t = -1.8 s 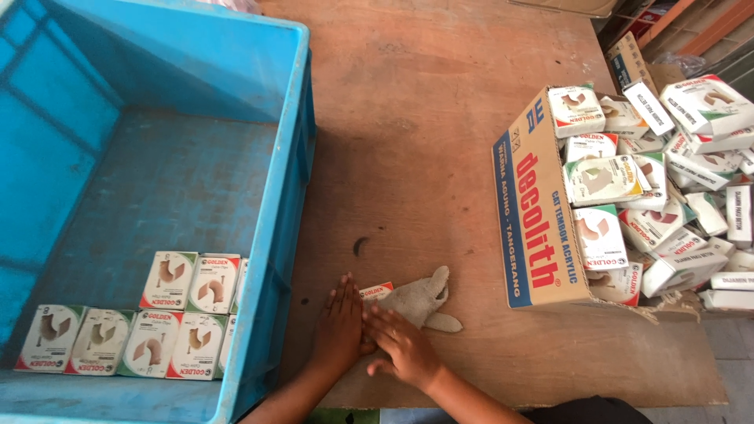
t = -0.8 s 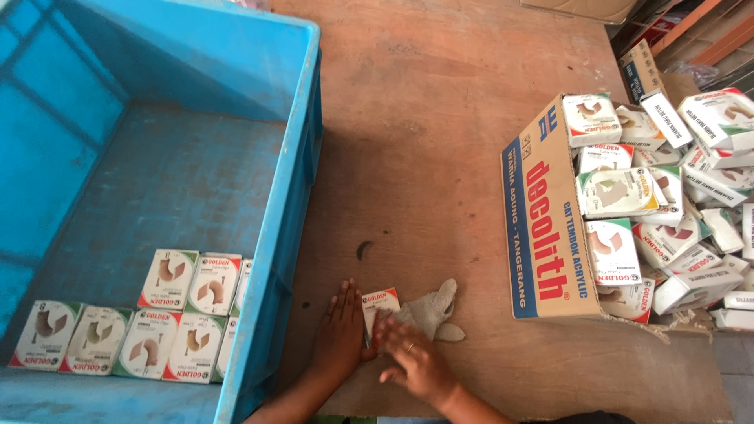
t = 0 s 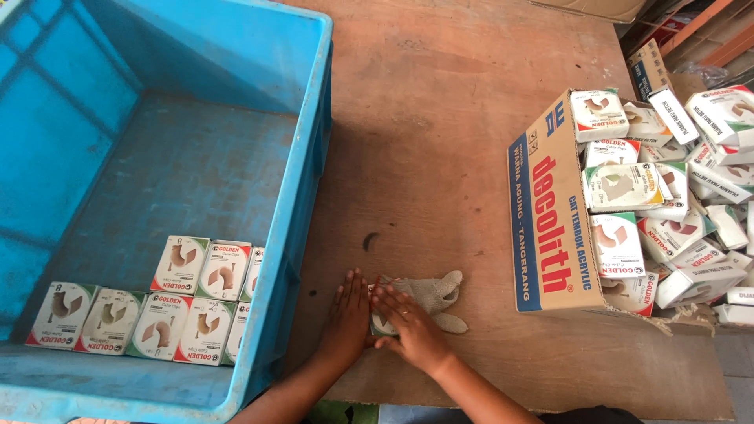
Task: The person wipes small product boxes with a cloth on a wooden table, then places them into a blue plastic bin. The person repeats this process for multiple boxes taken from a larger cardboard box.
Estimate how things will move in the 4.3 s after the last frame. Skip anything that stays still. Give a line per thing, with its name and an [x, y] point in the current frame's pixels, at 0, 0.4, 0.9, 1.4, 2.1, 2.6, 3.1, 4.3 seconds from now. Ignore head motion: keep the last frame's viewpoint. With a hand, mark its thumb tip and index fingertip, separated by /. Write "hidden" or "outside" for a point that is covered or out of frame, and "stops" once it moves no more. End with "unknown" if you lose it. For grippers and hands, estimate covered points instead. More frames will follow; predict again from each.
left hand: [385, 343]/[363, 280] [385, 346]/[364, 281] [385, 343]/[365, 279] [380, 329]/[366, 275] [380, 338]/[361, 278] [388, 349]/[362, 278] stops
right hand: [372, 344]/[373, 299] [392, 366]/[396, 313] [380, 365]/[383, 318] [368, 348]/[370, 303] [369, 352]/[374, 308] [382, 363]/[387, 316] [395, 366]/[394, 324] [367, 325]/[371, 289]

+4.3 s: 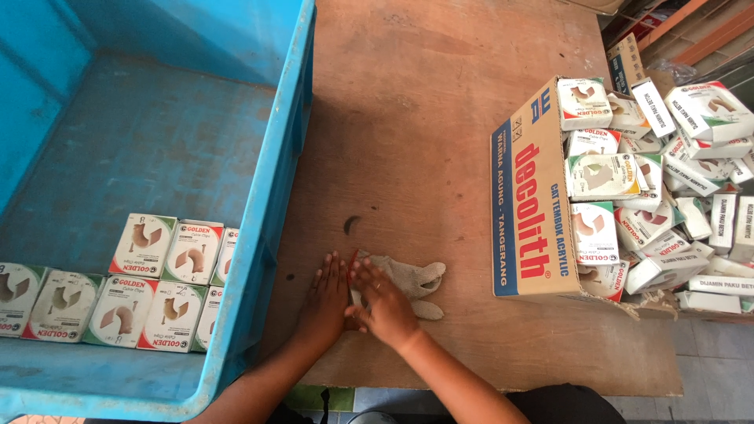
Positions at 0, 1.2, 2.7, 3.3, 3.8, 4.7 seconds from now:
small white Golden box with red and green corners: hidden [370, 292] [413, 295] [50, 152] [79, 186] [130, 255]
grey cloth glove with red cuff: [406, 281] [424, 276] [421, 293] stops
left hand: [367, 329]/[342, 262] [361, 327]/[359, 268] [399, 358]/[390, 243] [43, 223]/outside [44, 228]/[67, 148] [131, 250]/[130, 226]
right hand: [345, 310]/[350, 273] [392, 286]/[386, 268] [441, 349]/[428, 244] [54, 204]/[8, 80] [74, 215]/[57, 143] [103, 268]/[111, 213]

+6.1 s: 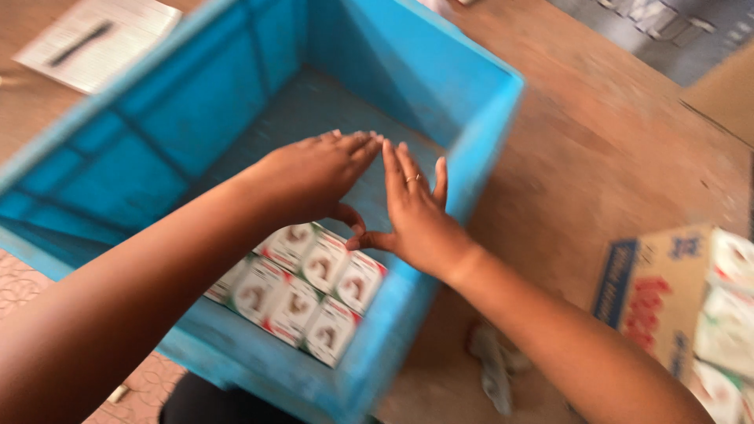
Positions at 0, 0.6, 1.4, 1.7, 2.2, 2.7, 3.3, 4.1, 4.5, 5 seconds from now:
small dusty Golden box with yellow corner: [728, 330] [728, 330] [728, 330] [728, 330] [734, 341] outside [579, 350] [444, 355] [456, 353] [452, 355]
left hand: [360, 234]/[375, 140] outside/[524, 394] outside outside [740, 373]/outside [747, 373]/outside [560, 381]/[599, 323] [436, 381]/[446, 337] [461, 382]/[453, 333] [458, 382]/[453, 331]
right hand: [348, 249]/[388, 148] outside/[530, 399] outside outside outside outside [584, 395]/[614, 333] [463, 379]/[477, 338] [495, 351]/[496, 345] [475, 359]/[471, 351]

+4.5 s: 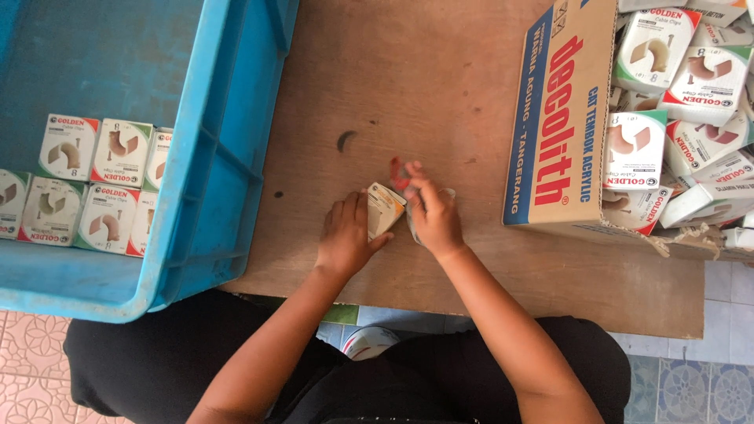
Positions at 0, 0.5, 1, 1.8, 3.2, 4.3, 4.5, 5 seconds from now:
small dusty Golden box with yellow corner: [381, 212] [380, 215] [381, 209] [377, 215] [376, 213] [365, 218] [373, 214] [371, 218]
left hand: [388, 238]/[363, 191] [389, 240]/[366, 189] [386, 240]/[365, 190] [382, 247]/[361, 190] [377, 243]/[359, 196] [371, 246]/[339, 185] [368, 255]/[345, 191] [376, 246]/[348, 189]
right hand: [405, 191]/[407, 185] [392, 209]/[384, 202] [385, 230]/[376, 224] [397, 217]/[379, 201] [385, 229]/[370, 218] [372, 223]/[355, 216] [379, 246]/[362, 245] [388, 223]/[364, 211]

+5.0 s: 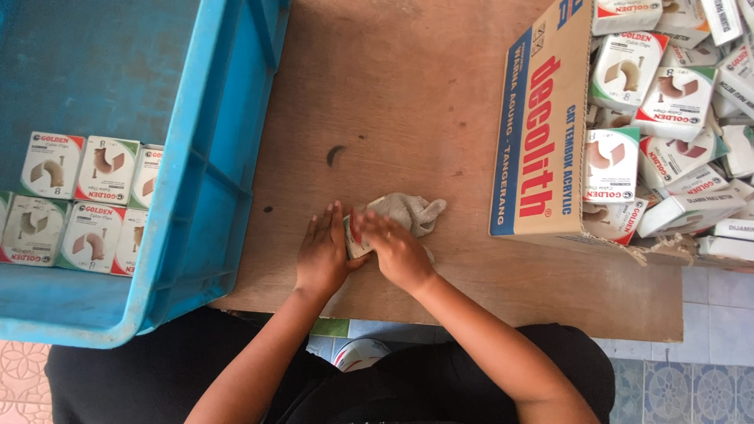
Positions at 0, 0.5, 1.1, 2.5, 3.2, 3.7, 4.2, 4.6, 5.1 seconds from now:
grey cloth glove with red cuff: [403, 216] [404, 213] [410, 217] [416, 219] [412, 216] [408, 204] [415, 214] stops
small dusty Golden box with yellow corner: [360, 232] [359, 233] [370, 225] [380, 226] stops
left hand: [366, 259]/[337, 205] [365, 259]/[334, 202] [375, 265]/[345, 214] [375, 261]/[382, 196] [380, 263]/[383, 195] [380, 272]/[374, 189] [376, 262]/[373, 197] stops
right hand: [377, 237]/[353, 226] [370, 227]/[350, 214] [389, 247]/[375, 245] [417, 192]/[398, 173] [396, 197]/[400, 183] [403, 217]/[391, 206] [401, 238]/[384, 236] [406, 234]/[386, 232] [408, 227]/[387, 218]

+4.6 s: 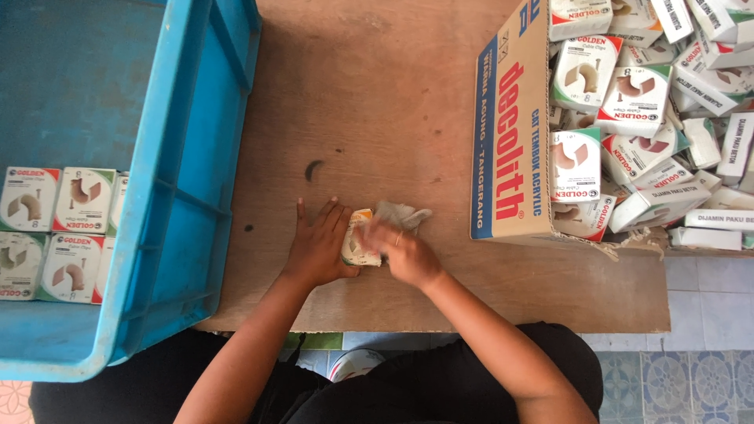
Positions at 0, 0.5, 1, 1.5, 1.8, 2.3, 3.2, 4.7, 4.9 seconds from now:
grey cloth glove with red cuff: [396, 220] [396, 218] [392, 222] [392, 220] [390, 220] [391, 227] [394, 235] [397, 225] [397, 225]
small dusty Golden box with yellow corner: [360, 238] [361, 238] [357, 237] [358, 237] [354, 240] [359, 238] [361, 240] [360, 212] [354, 215]
left hand: [356, 269]/[351, 211] [354, 272]/[350, 212] [355, 272]/[352, 211] [355, 270]/[352, 213] [356, 269]/[352, 210] [355, 270]/[353, 210] [361, 281]/[355, 206] [346, 216]/[345, 210] [351, 239]/[352, 228]
right hand: [386, 243]/[366, 242] [389, 236]/[367, 229] [378, 254]/[362, 254] [370, 249]/[351, 248] [365, 248]/[346, 248] [381, 269]/[364, 265] [390, 214]/[368, 202] [371, 211]/[368, 214] [367, 231]/[363, 230]

